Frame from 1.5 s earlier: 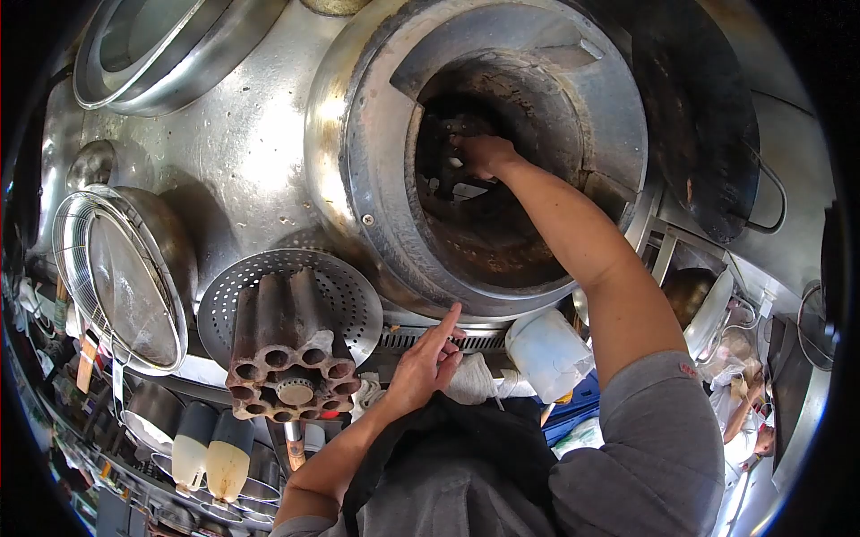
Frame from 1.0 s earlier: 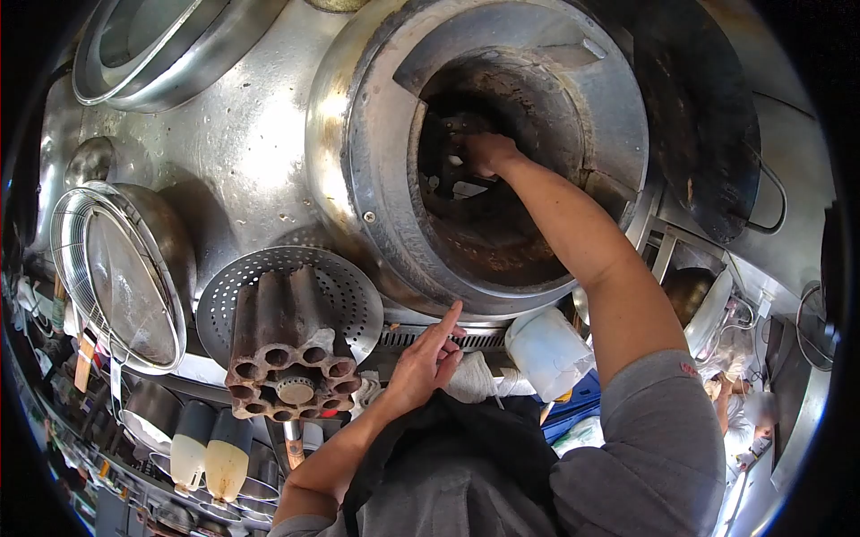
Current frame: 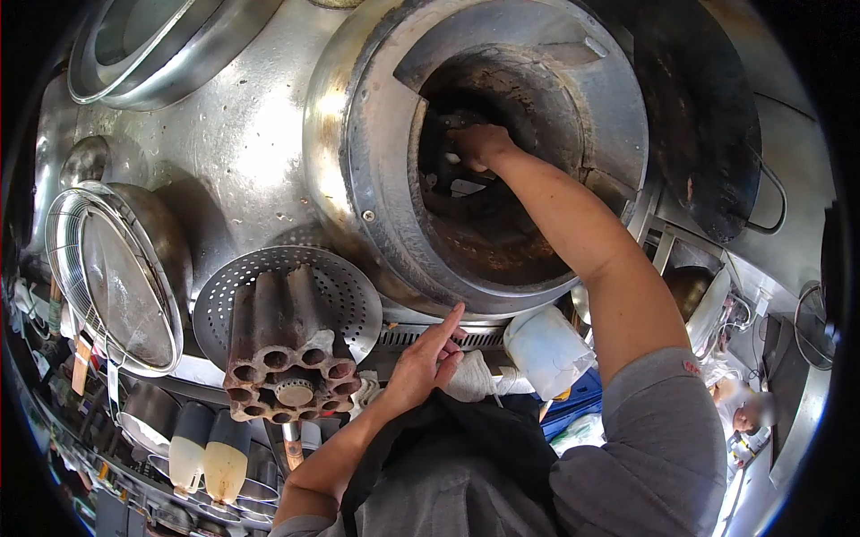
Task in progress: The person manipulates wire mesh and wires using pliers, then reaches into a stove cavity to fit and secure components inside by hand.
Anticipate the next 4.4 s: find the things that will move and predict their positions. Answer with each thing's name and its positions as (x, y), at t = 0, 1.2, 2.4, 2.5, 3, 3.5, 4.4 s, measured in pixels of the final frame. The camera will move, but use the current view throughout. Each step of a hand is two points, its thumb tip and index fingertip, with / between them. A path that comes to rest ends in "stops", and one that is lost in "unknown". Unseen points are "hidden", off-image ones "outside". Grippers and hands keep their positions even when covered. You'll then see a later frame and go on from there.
left hand: (456, 358)/(457, 304) (456, 357)/(459, 304) (464, 354)/(475, 305) (477, 352)/(492, 306) (487, 364)/(478, 306) unknown

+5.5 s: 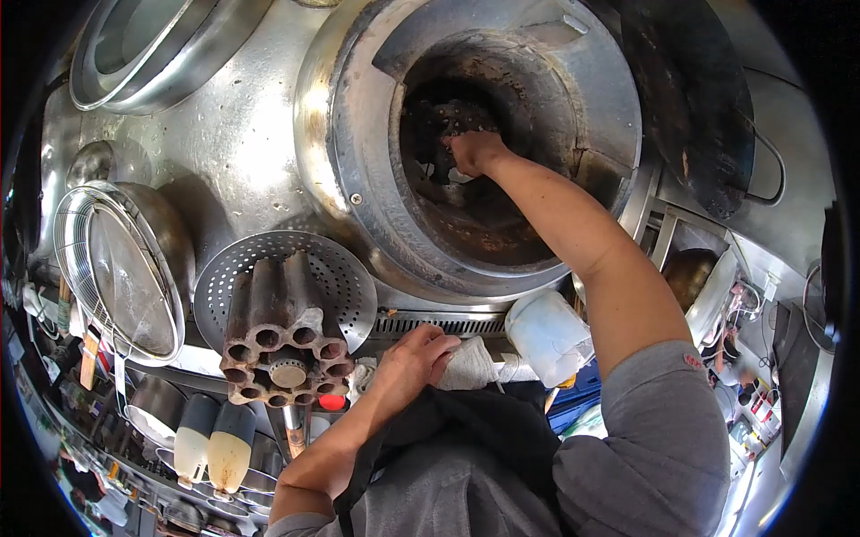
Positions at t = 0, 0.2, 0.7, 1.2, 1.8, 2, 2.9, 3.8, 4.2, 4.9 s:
right hand: (475, 162)/(444, 141) (475, 162)/(446, 142) (479, 162)/(447, 141) (477, 162)/(445, 140) (474, 160)/(445, 141) (475, 162)/(444, 141) (454, 154)/(448, 148) (478, 172)/(453, 156) stops

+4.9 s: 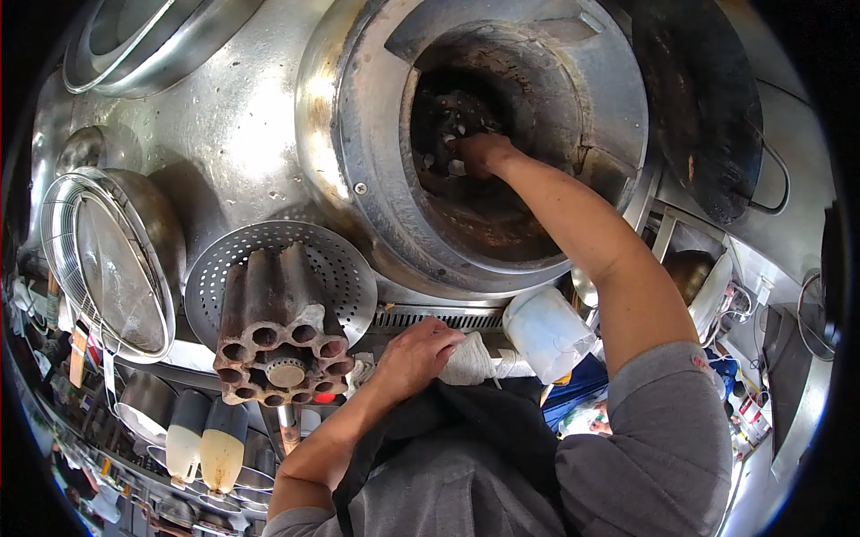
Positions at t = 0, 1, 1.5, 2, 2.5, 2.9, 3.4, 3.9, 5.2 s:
right hand: (479, 166)/(453, 144) (471, 167)/(450, 149) (473, 171)/(451, 147) (474, 164)/(456, 146) (474, 165)/(455, 147) (462, 160)/(449, 146) (452, 160)/(451, 156) (442, 156)/(444, 151) (489, 172)/(465, 153)

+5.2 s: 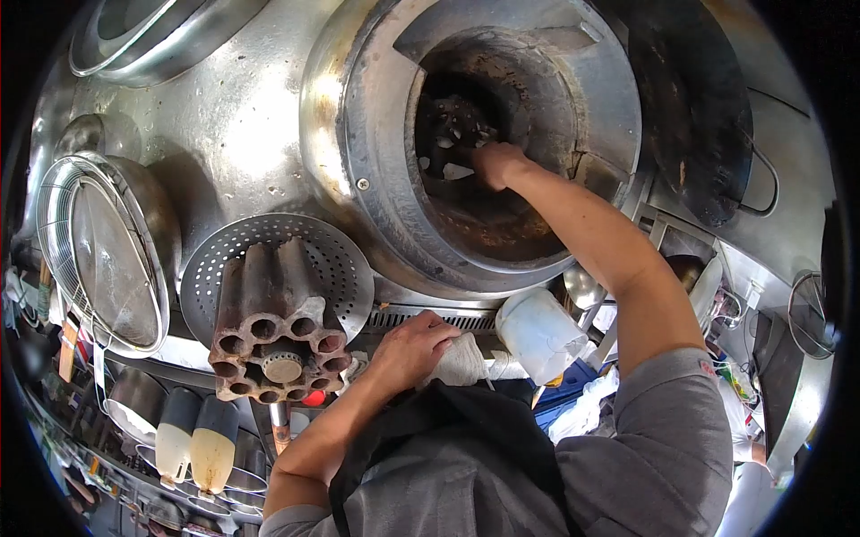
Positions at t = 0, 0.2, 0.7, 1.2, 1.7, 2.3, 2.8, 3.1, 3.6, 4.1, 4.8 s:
pliers with yellow and black handles: hidden hidden hidden (463, 156) (571, 334) (598, 496) (641, 448) (641, 343) hidden hidden hidden
left hand: (447, 343)/(455, 333) (442, 343)/(453, 333) (446, 342)/(454, 333) (444, 345)/(455, 336) (509, 361)/(516, 329) outside outside (198, 505)/(191, 477) (261, 483)/(257, 449) (293, 448)/(294, 434) (291, 440)/(292, 426)
right hand: (485, 175)/(462, 156) (483, 176)/(458, 156) (486, 178)/(457, 160) (485, 174)/(459, 154) (567, 377)/(554, 301) (588, 497)/(599, 503) (615, 462)/(660, 434) (631, 365)/(657, 313) (506, 181)/(473, 157) (488, 176)/(462, 154) (488, 176)/(462, 155)

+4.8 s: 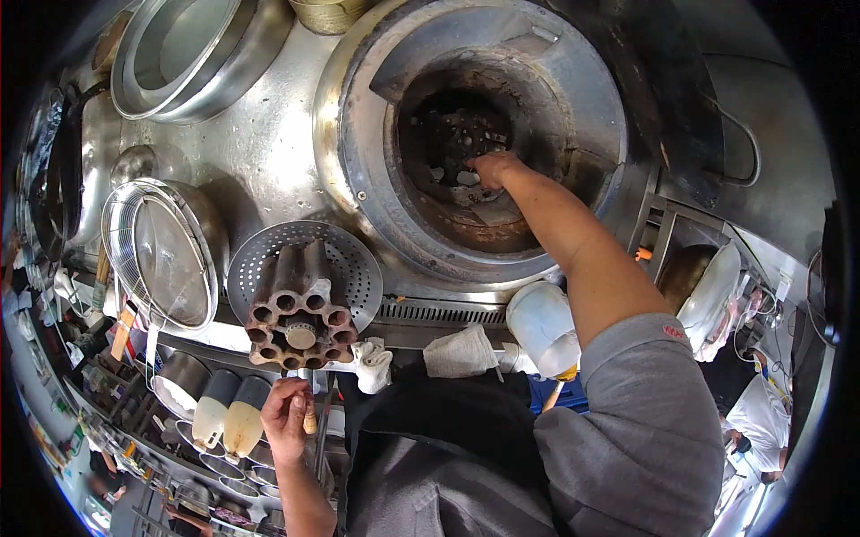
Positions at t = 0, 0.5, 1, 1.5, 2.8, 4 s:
right hand: (491, 180)/(468, 163) (482, 187)/(477, 181) (480, 186)/(465, 169) stops

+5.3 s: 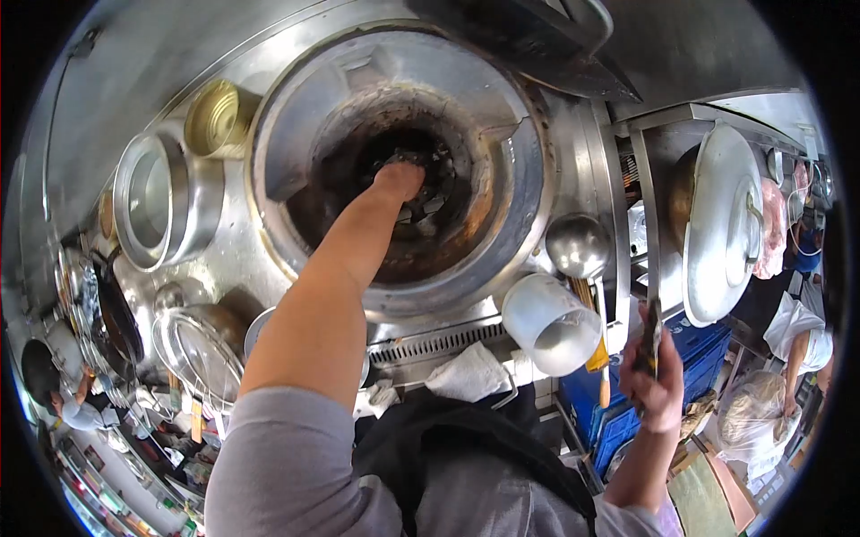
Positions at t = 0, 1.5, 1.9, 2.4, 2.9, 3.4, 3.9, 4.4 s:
pliers with yellow and black handles: (650, 336) (635, 286) (442, 184) hidden hidden hidden hidden hidden
left hand: (410, 185)/(413, 179) (409, 195)/(407, 192) (352, 209)/(358, 210) (412, 353)/(418, 346) (426, 349)/(426, 336) stops
right hand: (633, 379)/(641, 310) (619, 318)/(621, 265) (473, 207)/(441, 160) (429, 185)/(411, 186) (424, 181)/(419, 179) (432, 181)/(423, 182) stops

